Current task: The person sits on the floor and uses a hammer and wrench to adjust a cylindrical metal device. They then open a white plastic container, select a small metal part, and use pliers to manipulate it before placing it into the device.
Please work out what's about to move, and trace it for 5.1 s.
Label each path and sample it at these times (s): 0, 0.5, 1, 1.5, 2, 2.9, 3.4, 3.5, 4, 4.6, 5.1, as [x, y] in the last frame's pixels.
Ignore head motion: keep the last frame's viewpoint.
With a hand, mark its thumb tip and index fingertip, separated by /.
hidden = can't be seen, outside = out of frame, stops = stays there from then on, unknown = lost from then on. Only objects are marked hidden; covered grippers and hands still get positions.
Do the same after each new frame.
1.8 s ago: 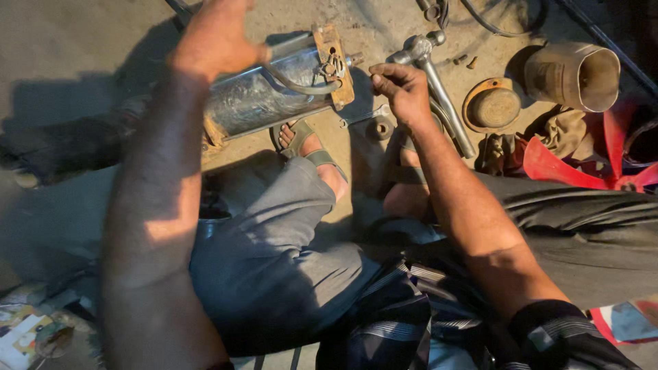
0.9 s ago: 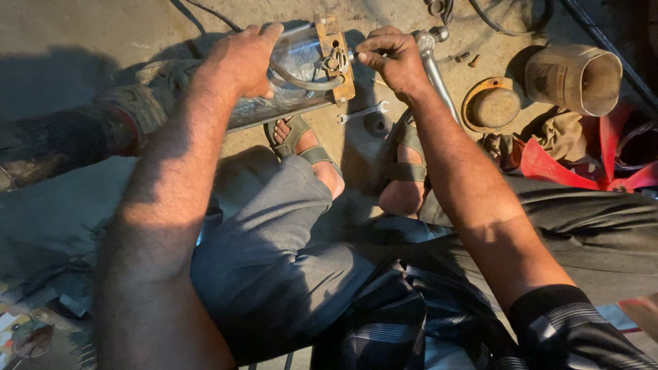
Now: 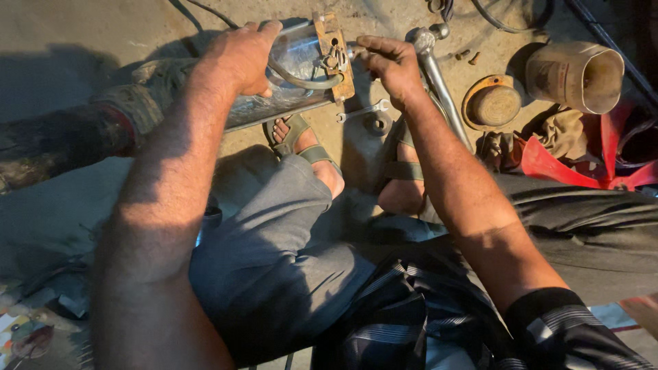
right hand: [365, 58]/[359, 42] [361, 52]/[359, 49] [357, 52]/[358, 52] [362, 56]/[355, 47] [362, 60]/[359, 48] [370, 50]/[372, 43] [371, 56]/[370, 53] [371, 58]/[368, 55] [365, 55]/[358, 26] [375, 64]/[386, 17] [421, 77]/[435, 64]

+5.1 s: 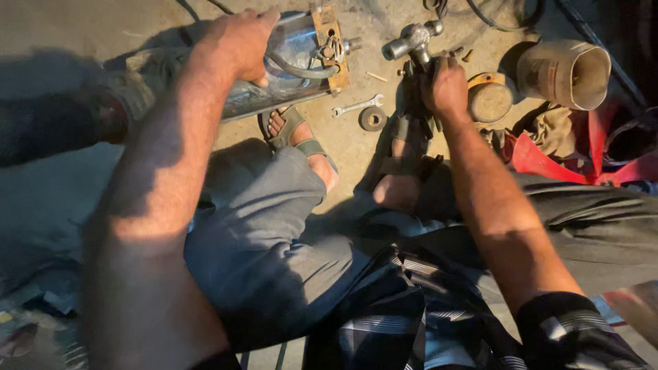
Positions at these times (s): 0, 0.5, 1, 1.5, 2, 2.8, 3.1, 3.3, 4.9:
ball-peen hammer: [431, 74] [414, 77] [402, 73] [405, 71] [395, 87] [430, 102] [432, 102] [429, 101] [404, 67]
left hand: [260, 83]/[271, 13] [258, 87]/[269, 14] [259, 84]/[271, 15] [260, 83]/[271, 17] [265, 83]/[272, 15] [356, 23]/[357, 4] [360, 31]/[364, 14] [360, 25]/[364, 15] unknown
right hand: [418, 69]/[433, 55] [415, 79]/[426, 48] [400, 80]/[397, 48] [395, 80]/[393, 49] [401, 93]/[398, 60] [426, 116]/[438, 81] [425, 116]/[438, 83] [422, 117]/[435, 84] [395, 78]/[388, 43]

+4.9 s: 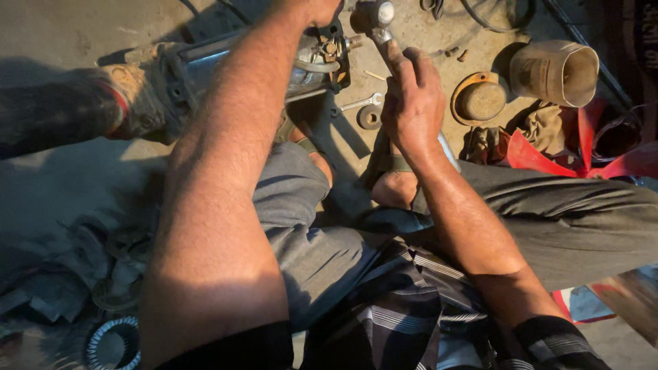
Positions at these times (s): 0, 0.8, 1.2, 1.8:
ball-peen hammer: [406, 74] [410, 84] [453, 86] [444, 84]
right hand: [393, 84]/[387, 49] [410, 89]/[409, 57] [440, 96]/[449, 69] [450, 97]/[454, 83]

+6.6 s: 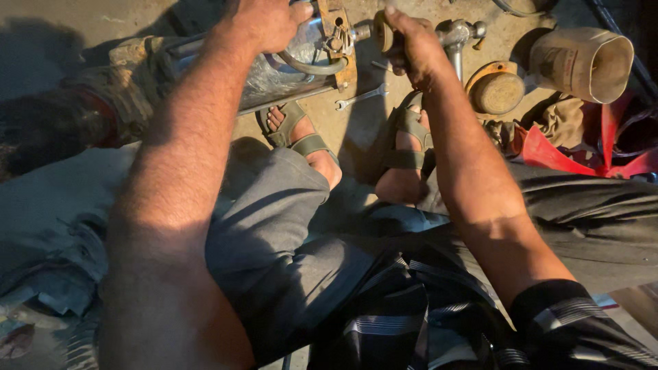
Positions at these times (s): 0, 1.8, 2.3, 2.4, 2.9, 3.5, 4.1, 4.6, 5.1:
thick metal ring: [382, 32] [365, 32] [368, 35] [368, 36] [364, 25] [364, 29] [359, 22] [362, 27] [370, 25]
right hand: [396, 10]/[384, 33] [367, 15]/[357, 13] [373, 16]/[367, 23] [367, 13]/[365, 25] [366, 28]/outside [359, 55]/[359, 4] [361, 44]/[363, 12] [354, 44]/[350, 9] [357, 35]/outside

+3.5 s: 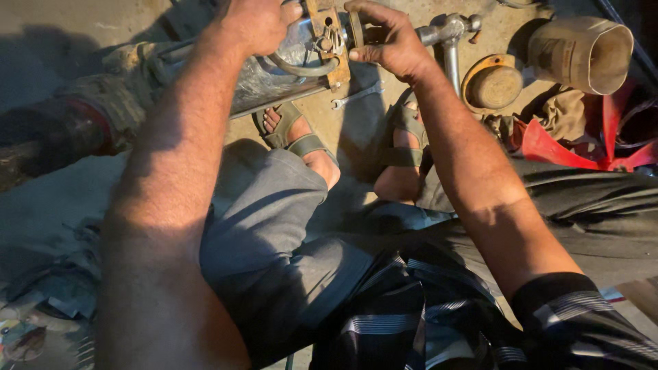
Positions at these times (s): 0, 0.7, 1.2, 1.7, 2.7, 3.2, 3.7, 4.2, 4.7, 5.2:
cylindrical metal pump with black hose: [241, 72] [236, 73] [239, 71] [240, 68] [239, 72] [239, 70] [238, 73] [238, 70] [239, 73] [228, 63]
thick metal ring: [356, 30] [351, 23] [353, 29] [361, 26] [351, 24] [351, 24] [351, 31] [351, 31] [351, 23] [426, 27]
left hand: [301, 11]/[289, 1] [297, 13]/outside [300, 14]/[290, 2] [300, 13]/[290, 4] [296, 15]/[290, 7] [298, 17]/[290, 1] [301, 15]/[296, 1] [297, 15]/[289, 3] [300, 19]/outside [286, 14]/[278, 5]
right hand: [352, 56]/[349, 5] [353, 45]/[354, 13] [346, 46]/[341, 11] [347, 36]/outside [346, 30]/[341, 12] [339, 31]/[330, 17] [351, 30]/[347, 1] [348, 15]/[340, 16] [354, 23]/[350, 19] [440, 6]/[414, 16]

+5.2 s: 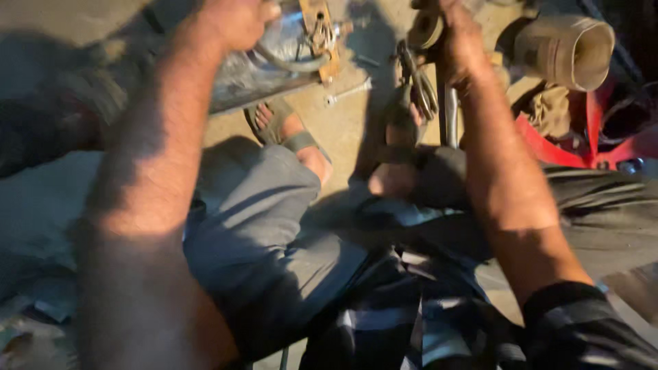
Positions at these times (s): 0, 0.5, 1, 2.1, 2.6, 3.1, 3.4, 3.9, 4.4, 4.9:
cylindrical metal pump with black hose: [228, 64] [229, 76] [226, 75] [261, 73] [288, 77] [294, 75] stops
thick metal ring: [425, 29] hidden hidden hidden [421, 77] stops
white plastic container: [564, 51] [564, 51] [564, 51] [564, 51] [564, 51] [558, 82] [571, 78] [543, 67] [612, 150] [623, 147]
left hand: [286, 16]/[277, 6] [321, 8]/outside [333, 12]/outside [347, 17]/[351, 2] [442, 35]/[432, 27] [457, 111]/[455, 109] [490, 107]/[482, 93] [511, 89]/[521, 31] outside [643, 152]/outside
right hand: [439, 8]/[413, 18] [378, 55]/[387, 37] [355, 49]/[363, 28] [378, 78]/[383, 72] [445, 100]/[437, 84] [608, 85]/[585, 98] [595, 102]/[599, 97] [560, 118]/[590, 95] outside/[603, 79] outside/[641, 94]

